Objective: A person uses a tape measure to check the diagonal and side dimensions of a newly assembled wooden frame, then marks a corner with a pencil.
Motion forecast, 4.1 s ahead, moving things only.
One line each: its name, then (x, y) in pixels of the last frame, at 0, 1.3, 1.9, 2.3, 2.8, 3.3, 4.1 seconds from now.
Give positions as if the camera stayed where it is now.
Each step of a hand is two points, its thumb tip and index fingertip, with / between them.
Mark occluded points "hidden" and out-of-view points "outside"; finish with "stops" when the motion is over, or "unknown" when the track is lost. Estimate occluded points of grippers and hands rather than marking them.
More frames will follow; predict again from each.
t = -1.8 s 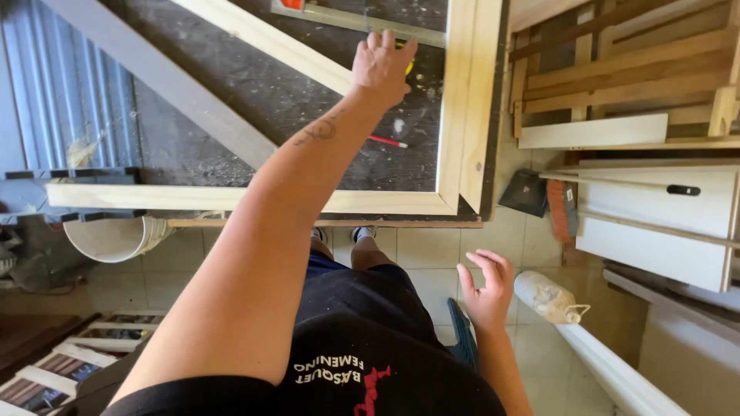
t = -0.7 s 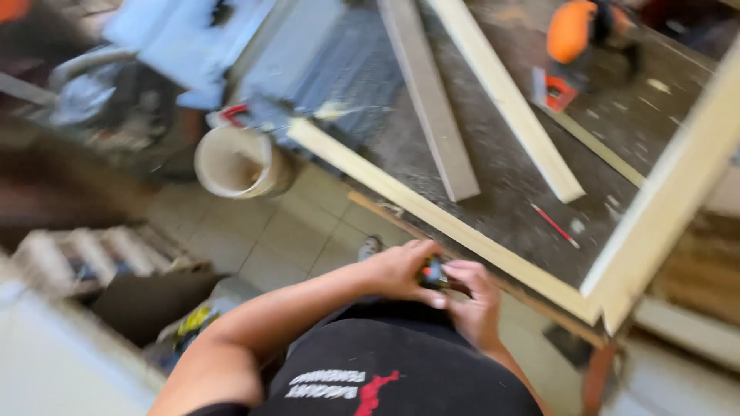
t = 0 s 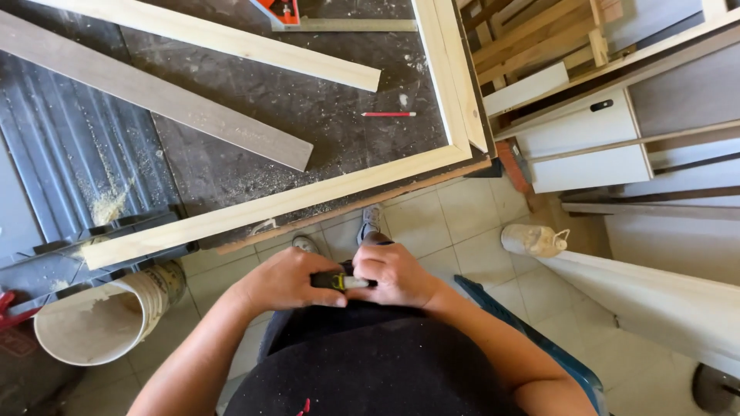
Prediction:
yellow and black tape measure: (332, 281) (333, 213) (302, 209) (301, 211) (231, 236) (195, 245) (225, 239)
left hand: (346, 304)/(340, 279) (360, 191)/(354, 198) (320, 190)/(315, 196) (320, 189)/(315, 195) (260, 213)/(248, 211) (222, 211)/(209, 227) (254, 201)/(221, 225)
right hand: (341, 293)/(366, 282) (430, 160)/(434, 169) (438, 151)/(445, 158) (437, 153)/(444, 160) (436, 155)/(447, 160) (440, 153)/(441, 157) (438, 152)/(439, 158)

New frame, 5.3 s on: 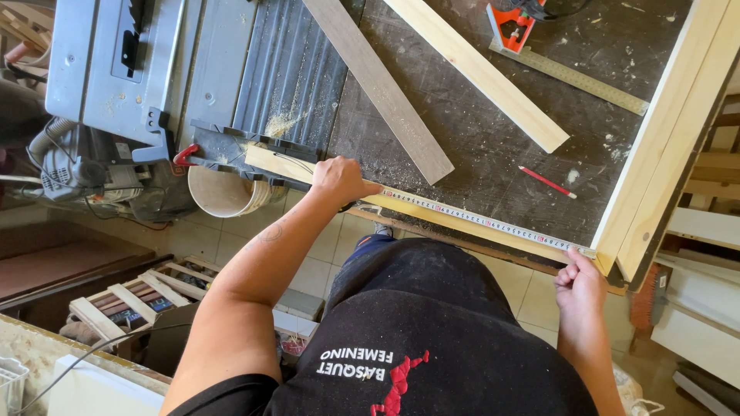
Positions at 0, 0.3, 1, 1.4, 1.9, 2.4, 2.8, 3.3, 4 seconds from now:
yellow and black tape measure: (346, 202) (346, 204) (350, 210) (360, 210) stops

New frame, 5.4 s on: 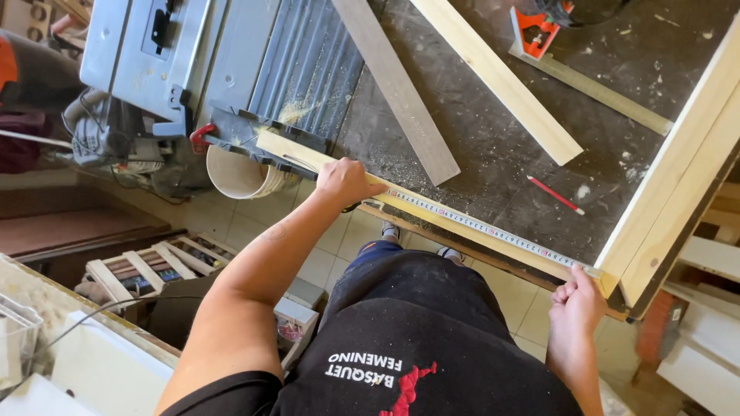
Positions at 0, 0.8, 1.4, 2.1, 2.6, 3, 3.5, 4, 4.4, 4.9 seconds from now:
right hand: (576, 264)/(575, 276) (576, 262)/(573, 271) (577, 262)/(572, 269) (576, 262)/(572, 270) (577, 265)/(575, 279) (576, 263)/(573, 274) (572, 264)/(570, 274) (574, 262)/(569, 266) (551, 270)/(557, 257) (571, 263)/(567, 271)

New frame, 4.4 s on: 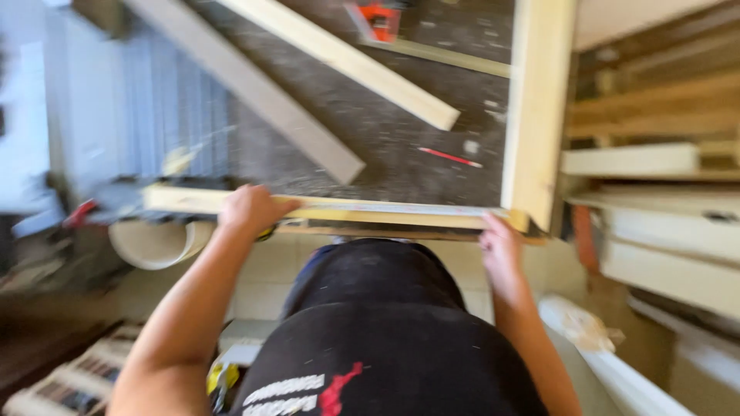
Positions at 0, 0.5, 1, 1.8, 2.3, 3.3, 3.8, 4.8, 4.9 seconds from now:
yellow and black tape measure: (264, 231) (277, 228) (278, 227) (279, 228) (278, 227) (276, 230) (290, 224) (305, 217) (305, 217)
left hand: (300, 205)/(267, 208) (310, 205)/(278, 201) (313, 204)/(279, 200) (311, 204)/(279, 200) (311, 203)/(280, 200) (312, 198)/(276, 216) (316, 197)/(284, 218) stops
right hand: (482, 229)/(483, 216) (494, 217)/(494, 225) stops

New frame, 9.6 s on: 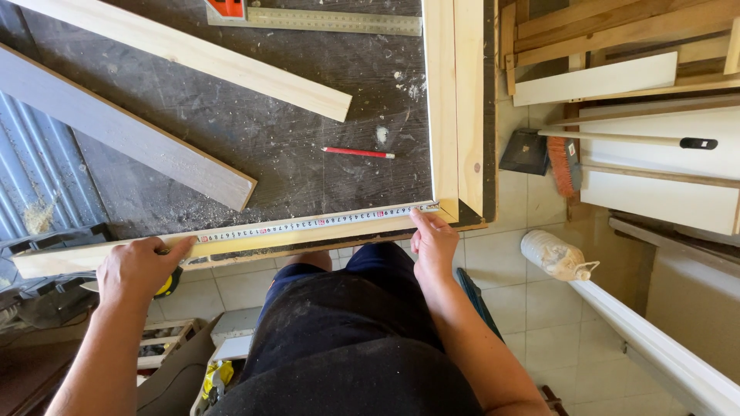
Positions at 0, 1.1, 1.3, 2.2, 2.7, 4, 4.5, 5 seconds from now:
yellow and black tape measure: (168, 282) (154, 292) (166, 284) (156, 275) (158, 275) (145, 281) (154, 272) (153, 275)
left hand: (191, 239)/(168, 269) (185, 246)/(159, 266) (189, 243)/(167, 257) (177, 250)/(152, 249) (175, 247)/(147, 250) (175, 237)/(146, 272) stops

